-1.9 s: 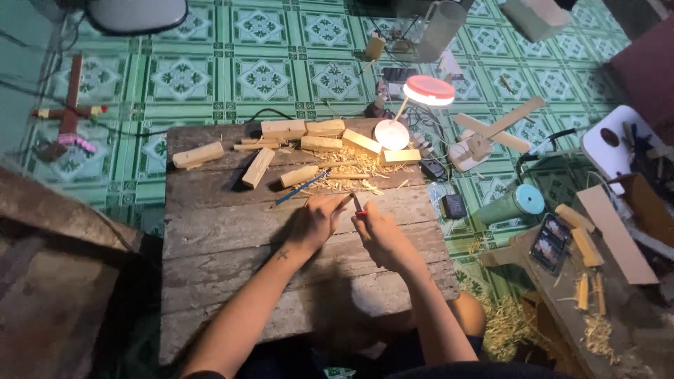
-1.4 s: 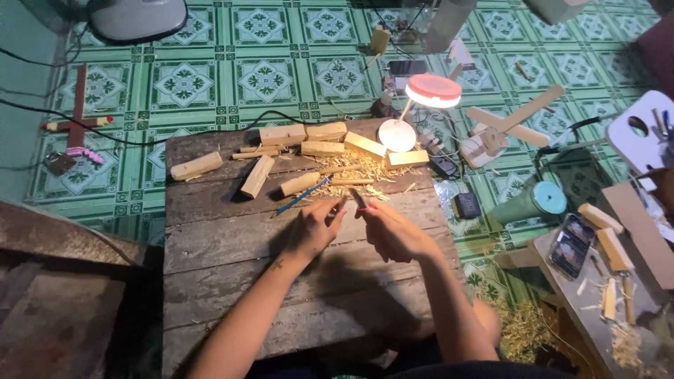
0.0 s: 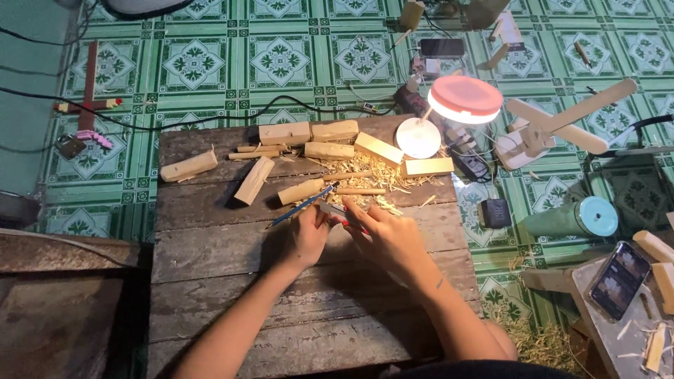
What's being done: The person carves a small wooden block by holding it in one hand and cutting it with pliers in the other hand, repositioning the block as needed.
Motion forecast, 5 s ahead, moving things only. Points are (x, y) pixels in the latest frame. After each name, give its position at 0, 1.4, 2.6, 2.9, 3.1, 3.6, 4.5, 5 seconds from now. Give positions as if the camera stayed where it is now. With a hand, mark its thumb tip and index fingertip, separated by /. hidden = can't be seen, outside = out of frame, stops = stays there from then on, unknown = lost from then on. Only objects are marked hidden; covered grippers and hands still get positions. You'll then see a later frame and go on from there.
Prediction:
small thin wooden stick: (317, 214) (306, 197) (319, 198) (316, 203) (315, 209) (321, 209) (321, 205) (317, 204)
left hand: (342, 212)/(337, 221) (330, 202)/(323, 195) (326, 210)/(332, 202) (330, 211)/(331, 211) (332, 215)/(333, 211) (343, 217)/(328, 228) (345, 207)/(329, 223) (339, 212)/(328, 219)

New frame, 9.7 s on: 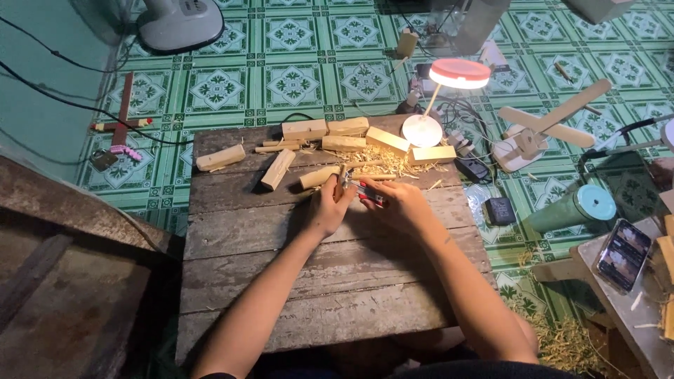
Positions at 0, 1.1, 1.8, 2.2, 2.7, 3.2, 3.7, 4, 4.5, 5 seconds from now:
red utility knife: (365, 193) (366, 196) (365, 193) (363, 189) (365, 191) (392, 165) (369, 188) (365, 191) (368, 189) (369, 186)
small thin wooden stick: (340, 182) (337, 178) (337, 184) (339, 181) (340, 175) (351, 178) (329, 180) (327, 179) (321, 177) (337, 178)
left hand: (356, 187)/(344, 196) (349, 193)/(347, 186) (353, 182)/(344, 192) (355, 180)/(341, 195) (347, 185)/(345, 191) (349, 187)/(356, 186) (353, 186)/(351, 174) (347, 180)/(348, 181) (336, 174)/(344, 180) (344, 185)/(347, 180)
right hand: (367, 201)/(361, 180) (363, 204)/(358, 183) (364, 201)/(359, 175) (362, 195)/(365, 169) (363, 201)/(360, 176) (391, 175)/(394, 154) (368, 196)/(362, 173) (368, 200)/(361, 179) (373, 199)/(367, 175) (375, 197)/(368, 170)

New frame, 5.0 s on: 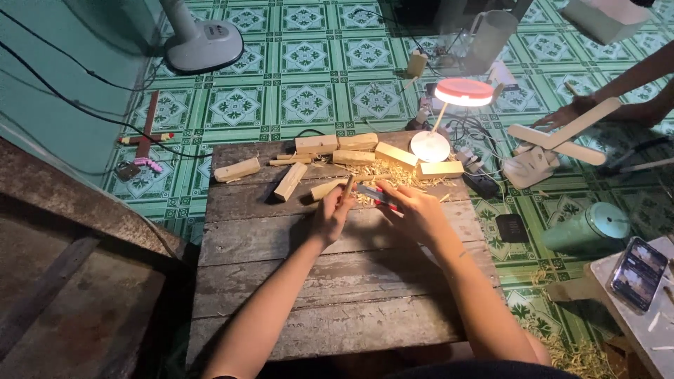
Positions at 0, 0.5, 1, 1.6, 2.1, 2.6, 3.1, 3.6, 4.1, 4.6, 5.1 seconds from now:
red utility knife: (378, 198) (370, 200) (371, 201) (370, 202) (383, 191) (402, 179) (405, 202) (429, 202) (424, 204) (422, 210) (407, 206)
left hand: (353, 197)/(357, 192) (354, 203)/(356, 200) (363, 207)/(359, 198) (369, 202)/(359, 205) (354, 193)/(358, 195) (355, 190)/(355, 200) (357, 191)/(351, 209) (359, 195)/(350, 209) stops
right hand: (384, 208)/(377, 182) (379, 212)/(372, 188) (379, 211)/(372, 187) (377, 214)/(369, 188) (382, 200)/(380, 178) (393, 185)/(391, 184) (383, 195)/(395, 221) (412, 189)/(420, 211) (403, 193)/(414, 218) (395, 199)/(406, 225) (389, 210)/(398, 220)

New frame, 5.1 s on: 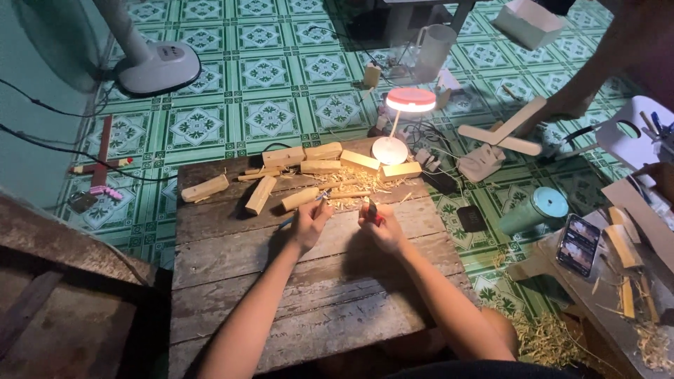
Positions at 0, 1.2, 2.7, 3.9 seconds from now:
red utility knife: (373, 213) (336, 200) (334, 197) (338, 194)
right hand: (357, 218)/(366, 228) (344, 212)/(333, 189) (338, 209)/(332, 188) (341, 206)/(333, 181)

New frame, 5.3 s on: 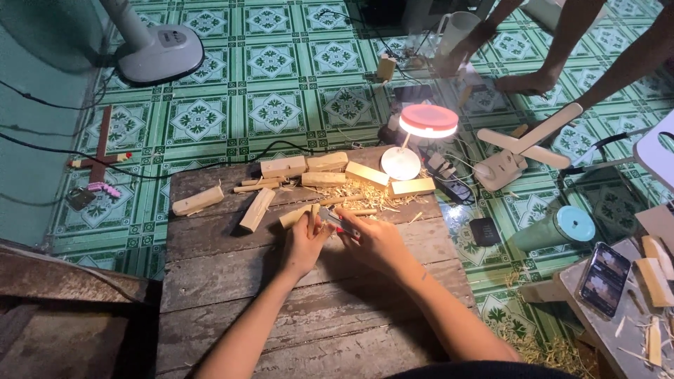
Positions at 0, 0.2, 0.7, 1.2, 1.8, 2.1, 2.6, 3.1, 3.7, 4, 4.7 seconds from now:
red utility knife: (341, 225) (340, 226) (341, 224) (334, 225) (336, 215) (340, 214) (341, 215) (340, 218) (339, 221) (334, 222) (358, 210)
small thin wooden stick: (313, 219) (317, 219) (317, 220) (314, 218) (312, 216) (310, 213) (314, 219) (316, 220) (310, 220) (309, 221) (329, 222)
left hand: (335, 223)/(321, 230) (333, 229)/(323, 235) (333, 224)/(326, 226) (333, 222)/(322, 230) (325, 215)/(321, 229) (321, 221)/(321, 218) (326, 229)/(329, 217) (321, 226)/(326, 233) (316, 220)/(322, 225) (315, 223)/(322, 230) (317, 236)/(337, 220)
right hand: (343, 236)/(335, 210) (343, 238)/(334, 215) (341, 236)/(334, 213) (338, 236)/(331, 213) (337, 226)/(336, 199) (343, 224)/(339, 198) (344, 226)/(340, 204) (340, 226)/(337, 208) (340, 228)/(336, 212) (342, 231)/(335, 213) (349, 223)/(349, 218)

